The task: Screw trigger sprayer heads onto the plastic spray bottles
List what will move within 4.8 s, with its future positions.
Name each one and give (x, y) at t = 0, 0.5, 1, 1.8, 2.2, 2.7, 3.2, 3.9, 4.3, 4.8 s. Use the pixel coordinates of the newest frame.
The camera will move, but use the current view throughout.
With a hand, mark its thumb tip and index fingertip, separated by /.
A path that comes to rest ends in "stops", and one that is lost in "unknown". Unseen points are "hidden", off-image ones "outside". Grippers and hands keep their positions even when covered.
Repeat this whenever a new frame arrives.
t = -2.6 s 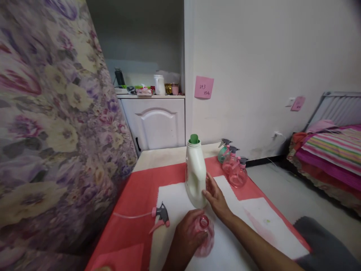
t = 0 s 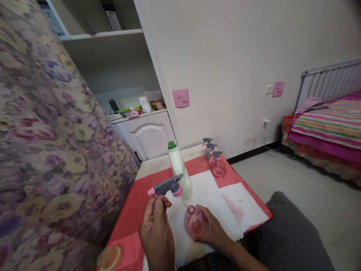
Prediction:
clear pink spray bottle: (195, 222) (195, 223) (196, 224) (196, 228) (195, 228) (196, 229) (196, 220) (195, 226) (195, 229) (196, 229)
gray and pink trigger sprayer head: (168, 186) (175, 186) (188, 200) (189, 204) (187, 209) (195, 210) (192, 202) (191, 201) (192, 201) (188, 201)
left hand: (158, 199)/(163, 199) (168, 200)/(173, 201) (184, 211)/(183, 207) (185, 219)/(185, 213) (187, 215)/(187, 206) (193, 214)/(191, 202) (195, 206)/(188, 202) (190, 213)/(187, 205) (194, 211)/(191, 205) (194, 210)/(192, 202)

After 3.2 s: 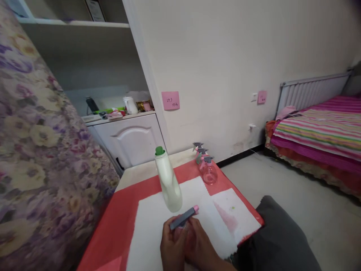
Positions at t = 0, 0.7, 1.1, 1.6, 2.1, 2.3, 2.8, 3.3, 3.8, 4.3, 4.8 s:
clear pink spray bottle: (188, 240) (187, 249) (187, 252) (188, 252) (188, 254) (189, 254) (189, 256) (191, 259) (188, 263) (188, 264) (189, 260)
gray and pink trigger sprayer head: (183, 218) (182, 217) (183, 218) (179, 218) (180, 220) (181, 223) (182, 225) (183, 227) (181, 228) (181, 229) (183, 225)
left hand: (187, 224)/(178, 219) (181, 233)/(177, 223) (185, 230)/(182, 222) (185, 230)/(183, 219) (185, 235)/(184, 224) (185, 235)/(183, 226) (185, 238)/(183, 229) (185, 239)/(184, 229) (183, 241)/(184, 228) (185, 243)/(180, 227) (186, 243)/(180, 228)

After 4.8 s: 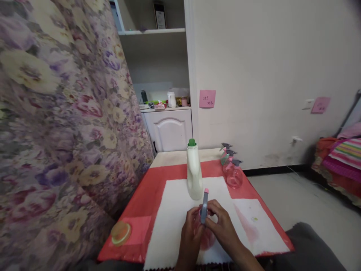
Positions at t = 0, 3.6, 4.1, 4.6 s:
clear pink spray bottle: (206, 236) (204, 218) (205, 218) (204, 223)
gray and pink trigger sprayer head: (204, 207) (197, 200) stops
right hand: (205, 218)/(198, 212) (199, 208)/(201, 215) (196, 209)/(198, 214) (201, 214)/(199, 210)

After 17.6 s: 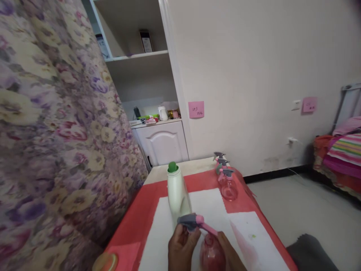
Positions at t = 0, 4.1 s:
clear pink spray bottle: (212, 255) (187, 167)
right hand: (213, 264)/(208, 236) (196, 171)/(183, 156)

